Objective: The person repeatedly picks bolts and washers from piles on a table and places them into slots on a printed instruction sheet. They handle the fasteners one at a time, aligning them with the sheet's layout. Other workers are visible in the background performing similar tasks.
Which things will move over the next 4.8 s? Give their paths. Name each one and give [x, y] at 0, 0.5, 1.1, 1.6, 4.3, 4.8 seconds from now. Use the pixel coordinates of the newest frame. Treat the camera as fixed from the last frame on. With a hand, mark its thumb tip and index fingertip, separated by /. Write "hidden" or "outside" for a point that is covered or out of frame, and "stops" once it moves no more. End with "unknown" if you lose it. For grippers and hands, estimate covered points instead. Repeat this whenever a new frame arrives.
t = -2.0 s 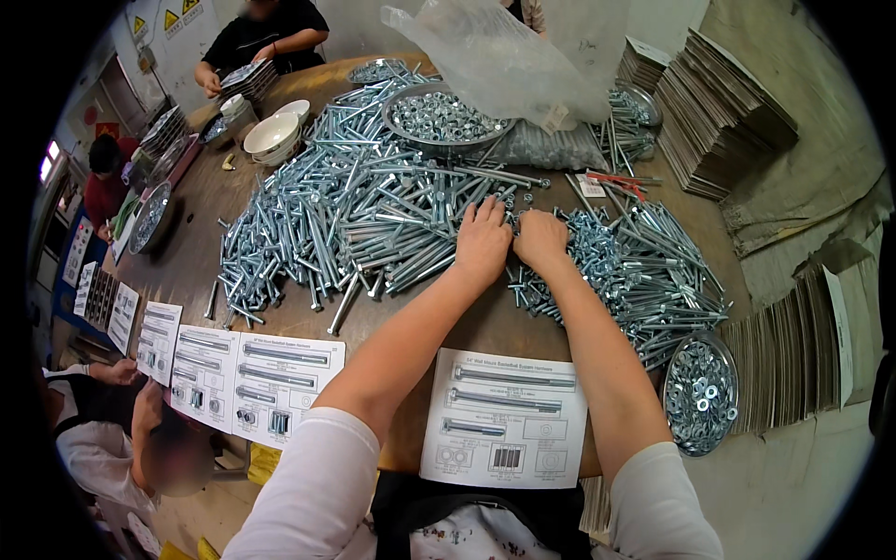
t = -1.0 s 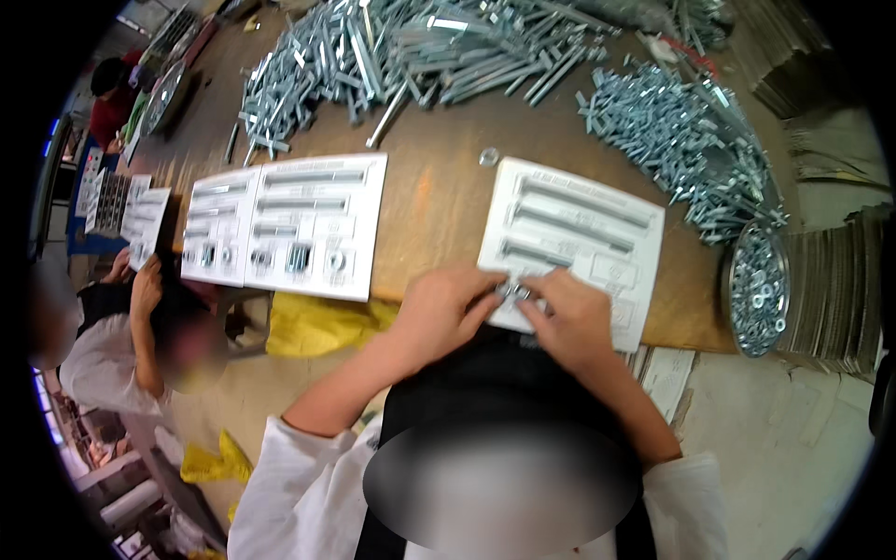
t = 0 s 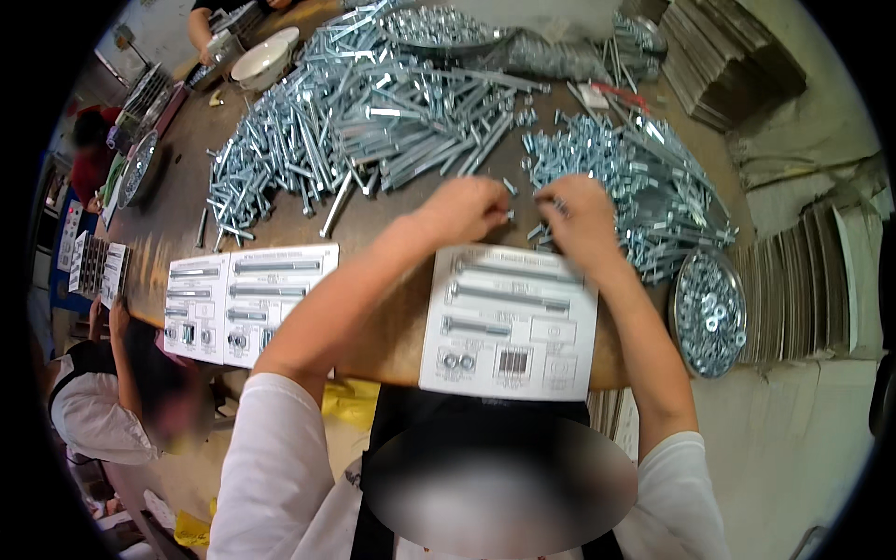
small steel bolt: [507, 217] [506, 278] [503, 364] stops
small steel bolt: [557, 206] [538, 277] [509, 365] stops
small steel bolt: hidden hidden [532, 248] [523, 358] [520, 367] [520, 367]
left hand: [499, 222]/[499, 212] [505, 367]/[513, 364] [515, 234]/[517, 225] [502, 380]/[507, 359] unknown
right hand: [547, 211]/[547, 202] [538, 344]/[536, 336] [544, 242]/[543, 244] [532, 348]/[533, 342] [716, 327]/[717, 319] [716, 310]/[718, 307]

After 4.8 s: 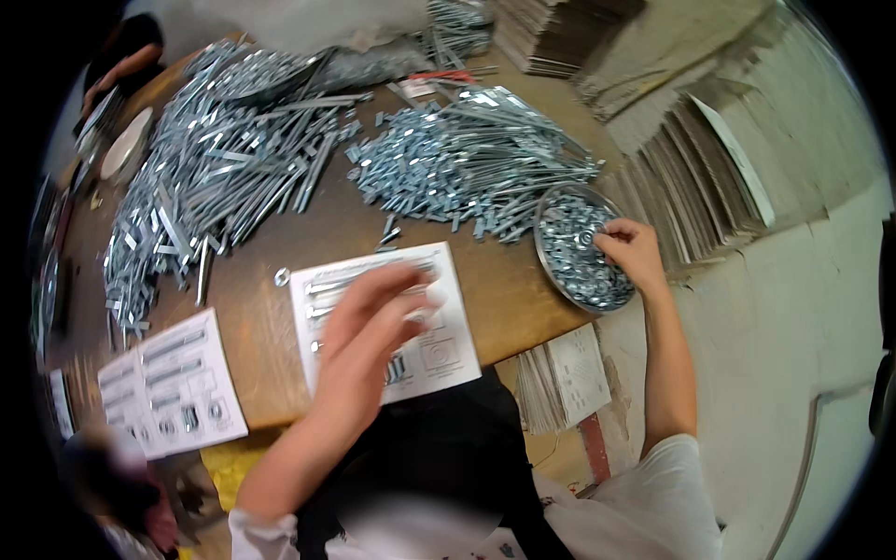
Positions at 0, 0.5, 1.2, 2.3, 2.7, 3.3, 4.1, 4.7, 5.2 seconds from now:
printed hardware layout sheet: [192, 381] [192, 381] [192, 381] [192, 381] [192, 381] [192, 381] [182, 390] [163, 404] [122, 415]
printed hardware layout sheet: [125, 406] [125, 406] [125, 406] [125, 406] [125, 406] [125, 406] [118, 422] [104, 429] [85, 429]
stack of steel washers: [602, 241] [426, 333] [435, 347] [458, 375] [430, 362] stops
left hand: [396, 317]/[407, 276] [419, 311]/[446, 303] [426, 319]/[461, 312] [441, 363]/[466, 346] [378, 390]/[364, 368] [397, 384]/[380, 365] [240, 419]/[265, 427] [219, 431]/[237, 432] [160, 444]/[177, 450]
right hand: [595, 244]/[597, 240] [448, 333]/[436, 297] [454, 353]/[439, 285] [480, 365]/[477, 350] [480, 348]/[478, 308] [418, 375]/[405, 337] [265, 376]/[220, 325] [231, 403]/[190, 342] [170, 421]/[137, 368]

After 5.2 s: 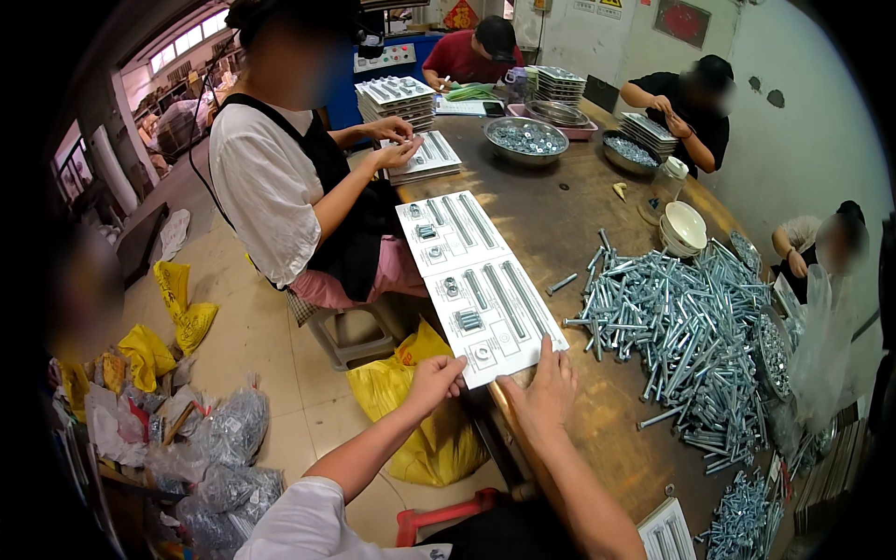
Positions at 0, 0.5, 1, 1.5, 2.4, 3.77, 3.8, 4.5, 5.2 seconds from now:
printed hardware layout sheet: [666, 539] [666, 539] outside outside [587, 486] [552, 409] stops
printed hardware layout sheet: [497, 318] [487, 292] stops
printed hardware layout sheet: [449, 235] [450, 214] stops
long steel hex bolt: hidden hidden hidden hidden hidden hidden hidden [707, 537] [665, 522]
left hand: [464, 359]/[461, 379] [435, 322]/[440, 346] [561, 545]/[573, 534] [569, 546]/[569, 541] [507, 456]/[508, 453] [667, 484]/[658, 485] [674, 492]/[667, 492] [644, 522]/[647, 513] [655, 518]/[663, 508]
right hand: [502, 381]/[550, 339] [492, 351]/[533, 314] [700, 558]/[702, 553] outside [659, 496]/[658, 491] [727, 546]/[728, 543] [728, 556]/[730, 553] [712, 550]/[717, 541] [663, 536]/[666, 535]

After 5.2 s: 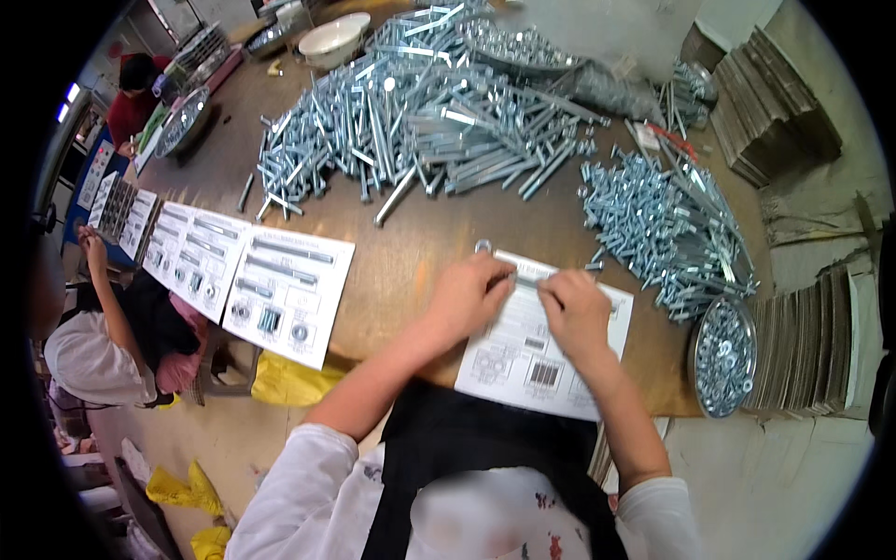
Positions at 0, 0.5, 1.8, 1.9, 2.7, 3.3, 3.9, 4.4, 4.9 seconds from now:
long steel hex bolt: [529, 281] [552, 283] [551, 289] [550, 290] [560, 291] stops
medium-long steel hex bolt: hidden hidden hidden hidden hidden [578, 222] [530, 316] [547, 318] [550, 318]
left hand: [506, 288]/[508, 271] [474, 275]/[480, 263] [479, 270]/[481, 261] [478, 274]/[480, 265] [503, 270]/[501, 257] [566, 229]/[557, 236] [484, 307]/[486, 294] [492, 316]/[495, 299] [452, 256]/[449, 241]
right hand: [543, 297]/[544, 294] [583, 310]/[586, 309] [613, 325]/[616, 311] [621, 323]/[620, 312] [611, 316]/[616, 300] [623, 297]/[624, 278] [541, 326]/[536, 311] [597, 342]/[602, 326] [616, 342]/[618, 322]

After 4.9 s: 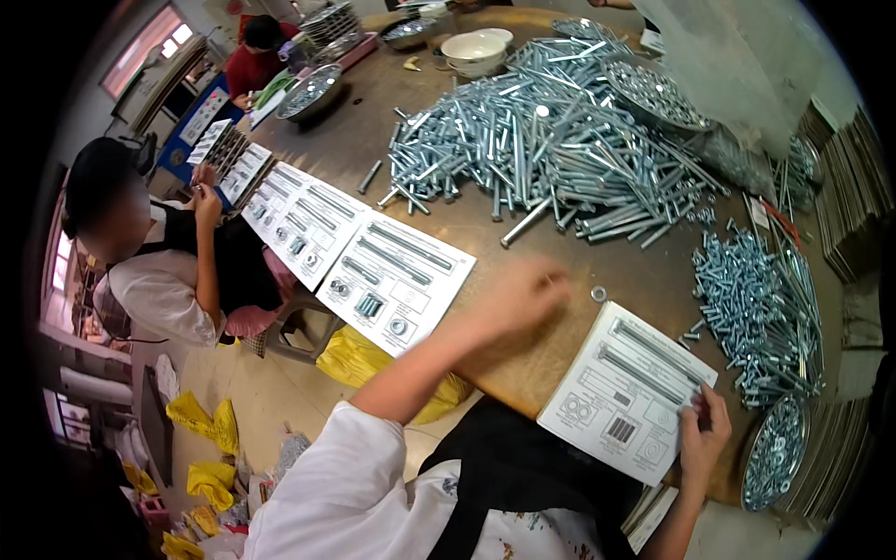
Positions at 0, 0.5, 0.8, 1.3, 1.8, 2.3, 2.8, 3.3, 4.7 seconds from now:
short steel hex bolt: hidden [433, 190] [613, 394] [595, 385] [604, 388] stops
small steel bolt: hidden hidden hidden hidden [690, 334] [698, 324] [651, 421] [621, 430] [621, 430]
small steel bolt: hidden hidden hidden hidden [682, 340] [676, 329] [654, 395] [615, 426] [615, 426]
left hand: [566, 292]/[565, 277] [427, 201]/[433, 195] [591, 396]/[608, 385] [573, 389]/[581, 366] [657, 341]/[664, 331] [669, 329]/[671, 330] [646, 396]/[653, 383] [686, 350]/[675, 335] [610, 447]/[639, 413]
right hand: [689, 412]/[698, 392] [710, 411]/[712, 400] [663, 405]/[664, 392] [614, 403]/[619, 395] [704, 345]/[704, 339] [709, 330]/[708, 328] [662, 421]/[664, 418] [726, 367]/[727, 362] [634, 432]/[636, 423]

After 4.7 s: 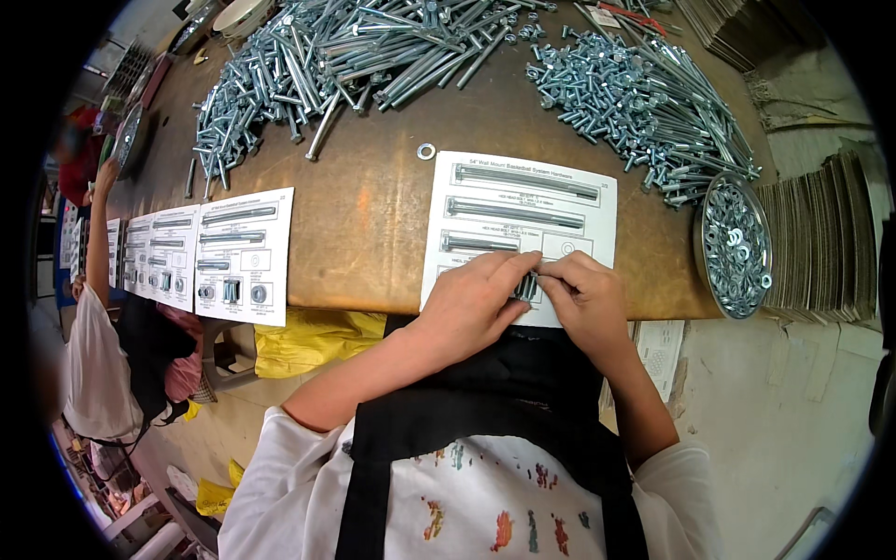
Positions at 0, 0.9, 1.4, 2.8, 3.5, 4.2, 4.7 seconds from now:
steel hex nut: hidden [529, 37] [532, 26] [466, 279] stops
stack of steel washers: hidden hidden hidden hidden [720, 248] [633, 236] [583, 258]
left hand: [525, 307]/[536, 256] [431, 171]/[433, 157] [401, 200]/[404, 193] [452, 297]/[449, 266] [498, 252]/[502, 252] [616, 222]/[634, 213] [581, 230]/[611, 227]
right hand: [546, 280]/[543, 269] [542, 48]/[531, 39] [533, 34]/[532, 25] [479, 291]/[479, 273] [710, 259]/[720, 242] [640, 249]/[647, 231] [609, 265]/[623, 213]

